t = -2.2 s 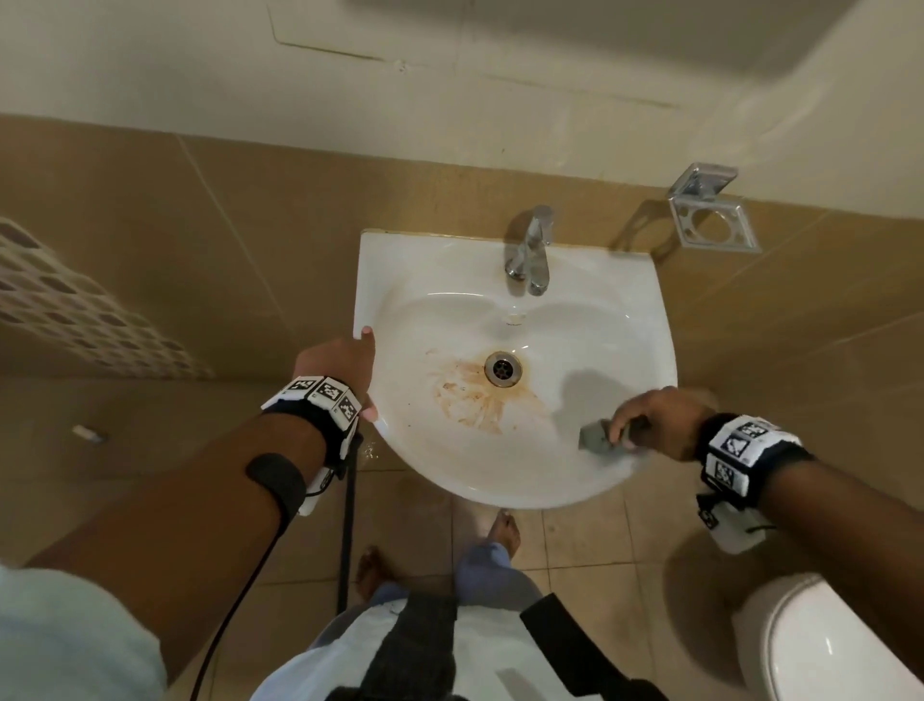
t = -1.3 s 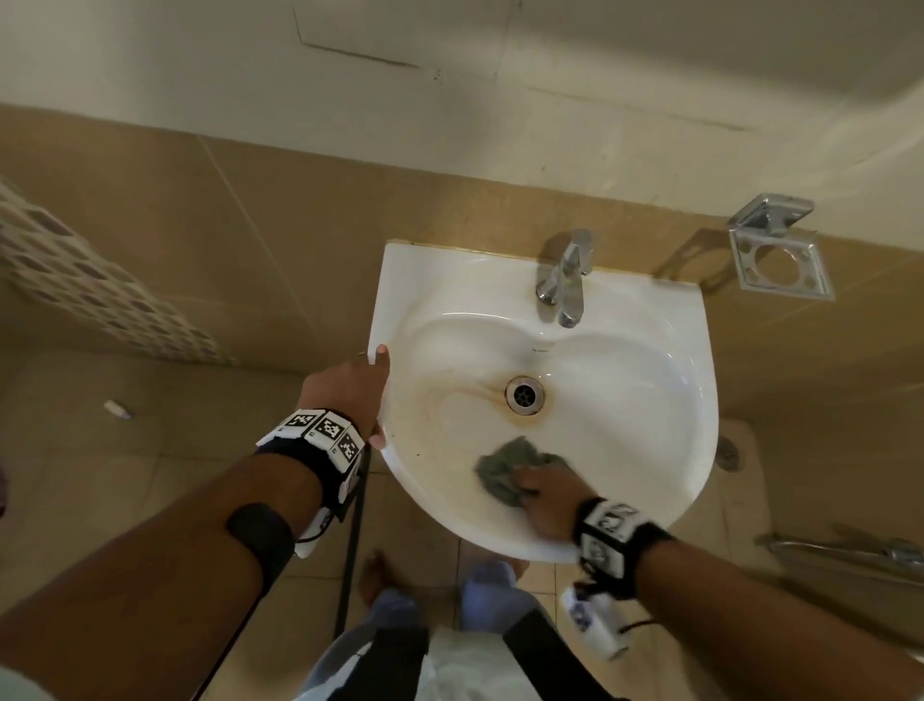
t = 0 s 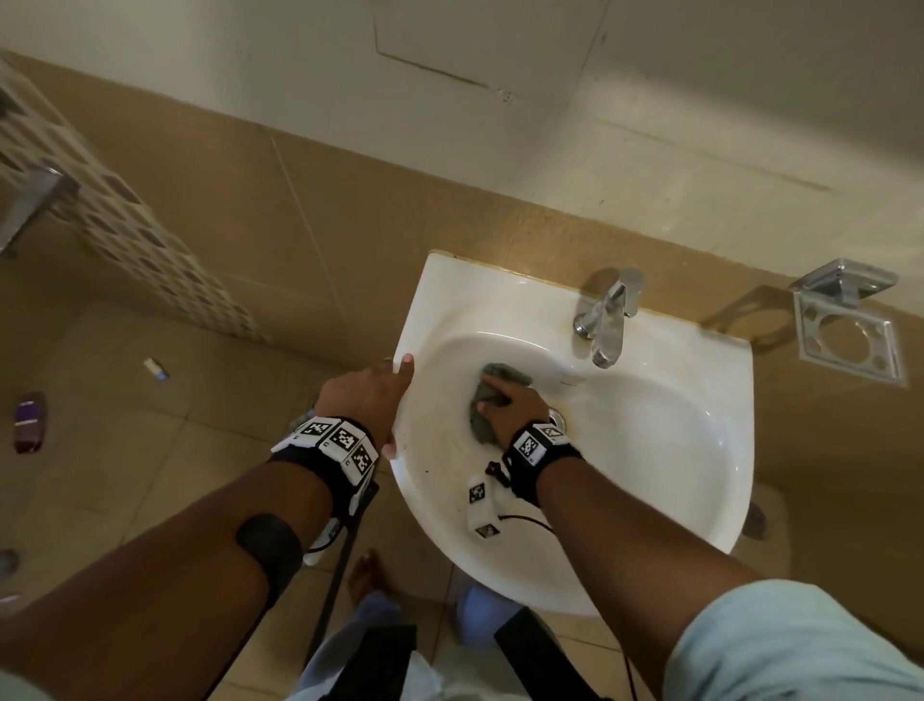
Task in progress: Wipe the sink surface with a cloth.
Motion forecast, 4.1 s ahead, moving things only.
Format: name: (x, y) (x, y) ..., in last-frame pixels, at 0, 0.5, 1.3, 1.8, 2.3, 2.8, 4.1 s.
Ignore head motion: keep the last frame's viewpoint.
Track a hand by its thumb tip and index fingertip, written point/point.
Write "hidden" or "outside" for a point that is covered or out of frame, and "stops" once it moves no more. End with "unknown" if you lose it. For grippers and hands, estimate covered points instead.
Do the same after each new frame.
grey-green cloth: (491, 397) (428, 434) (410, 425) (641, 569) (529, 499) (673, 506) (662, 568)
left hand: (379, 447)/(406, 355) (378, 448)/(406, 355) (398, 413)/(404, 346) (402, 422)/(409, 350) (405, 432)/(410, 351) stops
right hand: (482, 403)/(486, 374) (428, 456)/(412, 419) (405, 449)/(394, 443) (663, 575)/(649, 574) (471, 498)/(482, 494) (639, 532)/(634, 511) (630, 591)/(607, 566)

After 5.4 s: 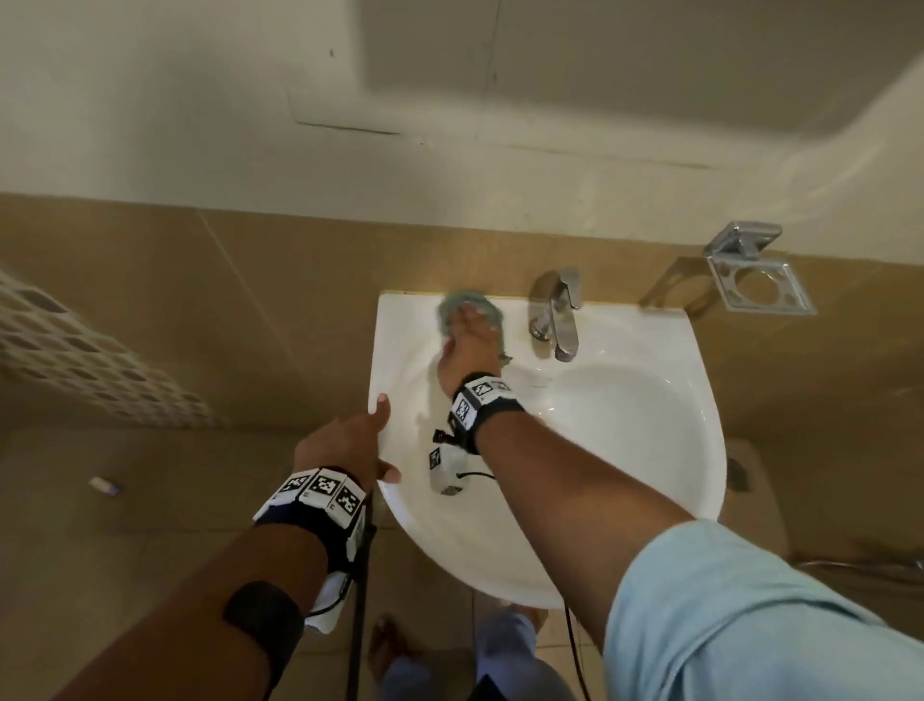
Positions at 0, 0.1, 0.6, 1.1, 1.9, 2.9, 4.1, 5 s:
grey-green cloth: (471, 314) (417, 342) (590, 413) (513, 459) (603, 404) (681, 421) (409, 329) (505, 481)
left hand: (394, 469)/(384, 388) (394, 468)/(386, 387) (392, 471)/(384, 389) (393, 473)/(382, 388) (390, 470)/(380, 389) (396, 468)/(383, 387) (395, 470)/(379, 400) (347, 469)/(352, 473)
right hand: (453, 349)/(450, 313) (429, 374)/(407, 341) (606, 428)/(586, 412) (540, 476)/(516, 447) (607, 416)/(603, 403) (723, 455)/(675, 411) (424, 358)/(404, 335) (501, 498)/(499, 479)

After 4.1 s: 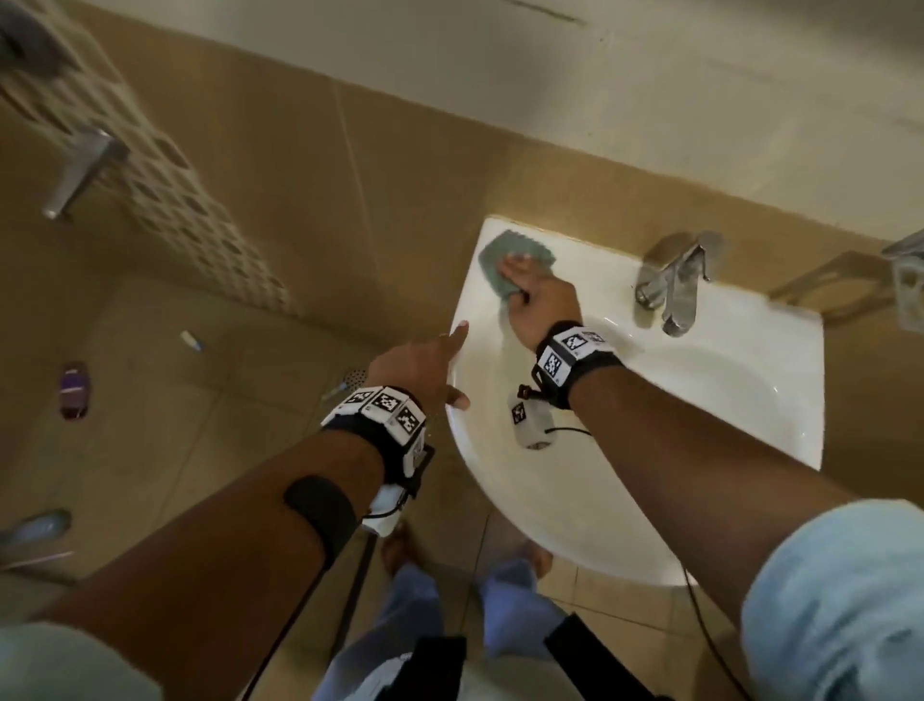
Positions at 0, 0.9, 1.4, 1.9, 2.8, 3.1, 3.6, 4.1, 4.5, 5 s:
grey-green cloth: (511, 260) (565, 438) (656, 550) (504, 502) (612, 400) (572, 481) (468, 457) (540, 524) (842, 606) (583, 506)
left hand: (466, 396)/(465, 325) (423, 381)/(425, 387) (465, 431)/(453, 423) (446, 504)/(429, 484) (479, 461)/(441, 370) (485, 454)/(450, 371) (472, 386)/(451, 393) (465, 448)/(446, 450) (512, 463)/(480, 440) (563, 460)/(535, 423)
right hand: (519, 293)/(503, 265) (557, 453)/(558, 434) (691, 585)/(662, 550) (519, 547)/(497, 511) (619, 397)/(620, 388) (589, 495)/(572, 478) (493, 500)/(464, 482) (567, 576)/(569, 577) (866, 595)/(836, 608) (595, 526)/(567, 515)

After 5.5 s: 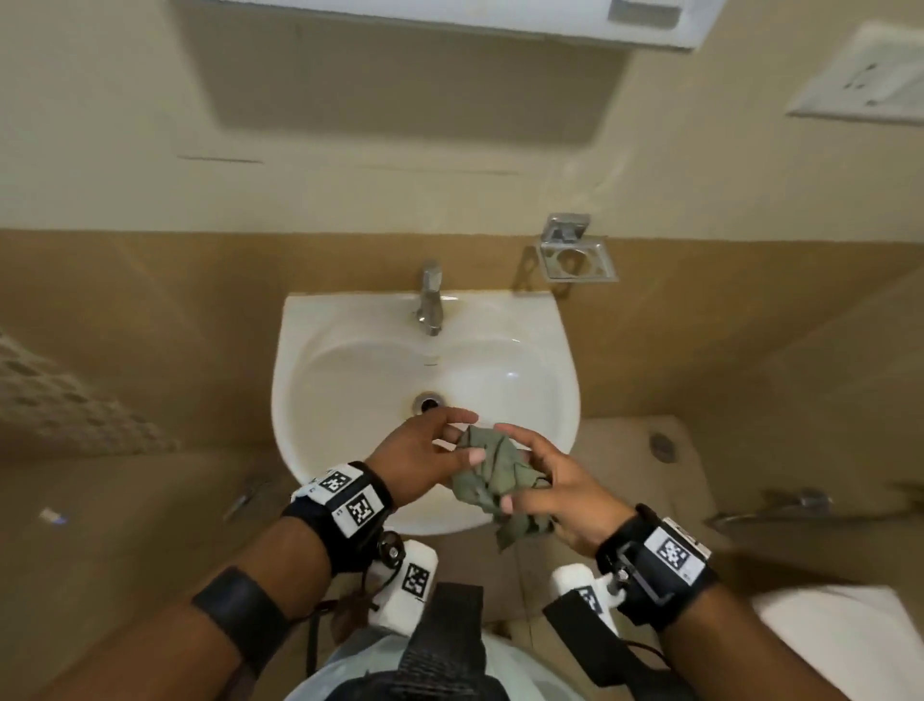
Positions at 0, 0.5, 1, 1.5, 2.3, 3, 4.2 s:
grey-green cloth: (498, 477) (652, 454) (655, 497) (697, 458) (480, 494) (651, 332) (672, 271)
left hand: (483, 453)/(481, 425) (631, 416)/(623, 437) (588, 417)/(580, 456) (769, 364)/(706, 419) (411, 420)/(411, 424) (502, 269)/(512, 255) (627, 300)/(607, 279)
right hand: (504, 509)/(493, 440) (676, 479)/(708, 431) (752, 523)/(737, 520) (658, 475)/(617, 415) (589, 475)/(596, 430) (758, 330)/(763, 316) (679, 259)/(661, 222)

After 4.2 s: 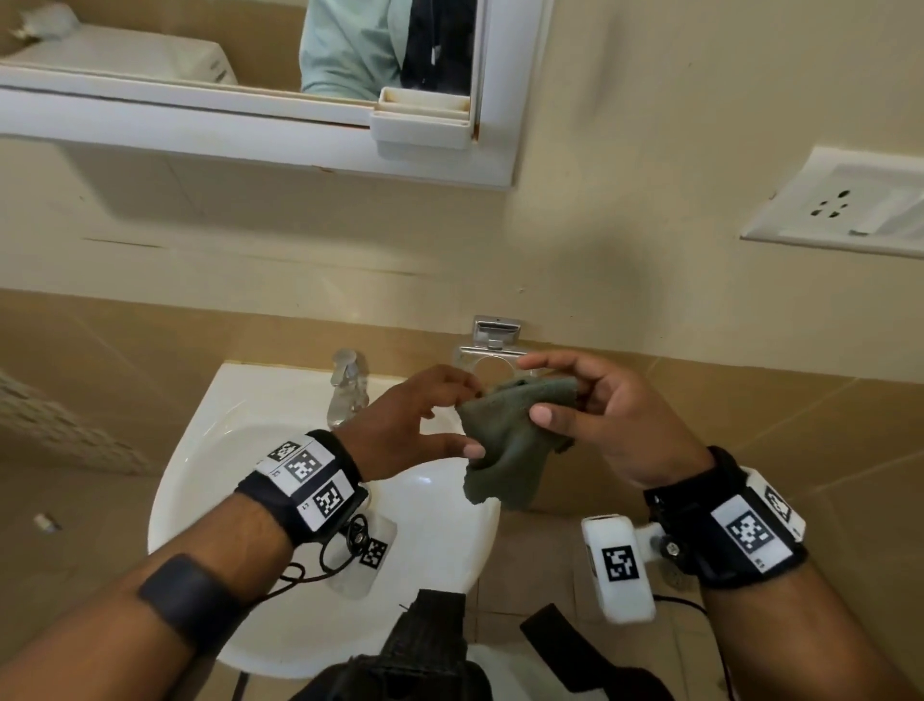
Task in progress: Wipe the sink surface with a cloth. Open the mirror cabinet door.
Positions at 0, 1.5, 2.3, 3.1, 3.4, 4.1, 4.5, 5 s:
grey-green cloth: (514, 434) (487, 375) (51, 627) (51, 627) (51, 627) (51, 627) hidden hidden
mirror cabinet door: (245, 55) (245, 55) outside hidden hidden hidden hidden outside
left hand: (482, 450)/(483, 413) (415, 388)/(411, 391) (3, 291)/(2, 235) unknown
right hand: (539, 414)/(527, 364) (546, 373)/(554, 352) (353, 211)/(349, 81) outside outside outside outside outside

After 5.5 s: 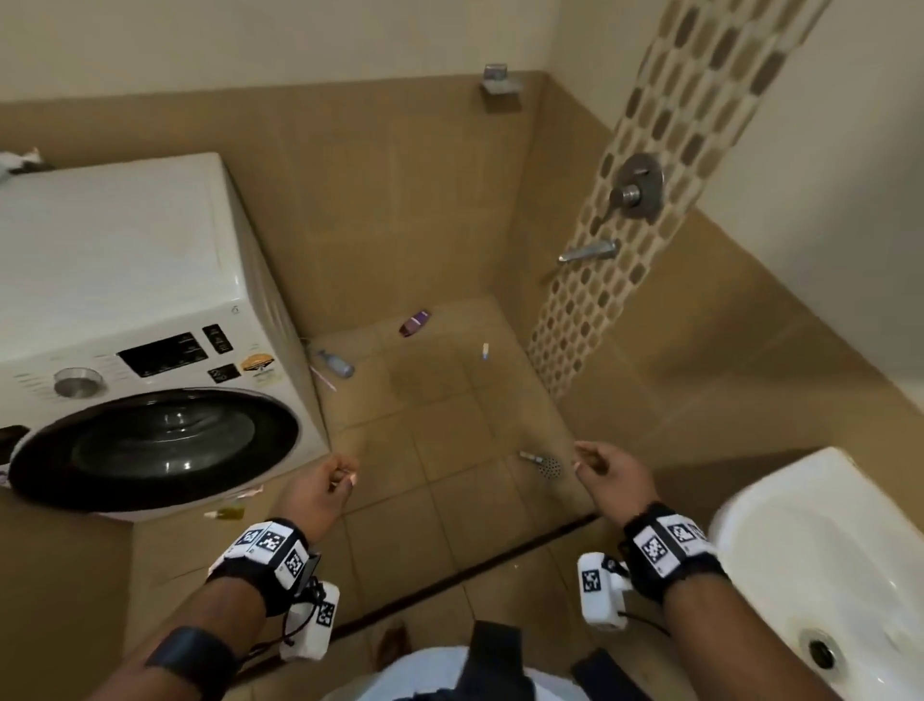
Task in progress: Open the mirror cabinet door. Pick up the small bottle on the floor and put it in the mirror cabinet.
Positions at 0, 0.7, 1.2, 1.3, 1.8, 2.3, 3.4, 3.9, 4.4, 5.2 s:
small clear bottle with blue cap: (531, 458) (531, 458) (531, 458) (531, 458) (531, 458) hidden (419, 424) (430, 402) (439, 306) (619, 358)
small white bottle with blue cap: (485, 351) (485, 351) (485, 351) (485, 351) (485, 351) (485, 351) (485, 357) (476, 376) (500, 265) (662, 390)
left hand: (356, 477)/(359, 469) (394, 354)/(399, 350) (418, 346)/(427, 344) (419, 349)/(431, 344) (447, 361)/(455, 365) (442, 408)/(451, 408) (435, 378)/(431, 383) (436, 358)/(440, 360) (449, 240)/(458, 251) (642, 237)/(644, 283)
right hand: (575, 468)/(569, 451) (558, 426)/(553, 426) (548, 403)/(543, 401) (550, 406)/(545, 410) (528, 437)/(531, 438) (518, 443)/(519, 445) (489, 356)/(485, 349) (473, 378)/(481, 382) (500, 255)/(494, 259) (724, 374)/(662, 378)

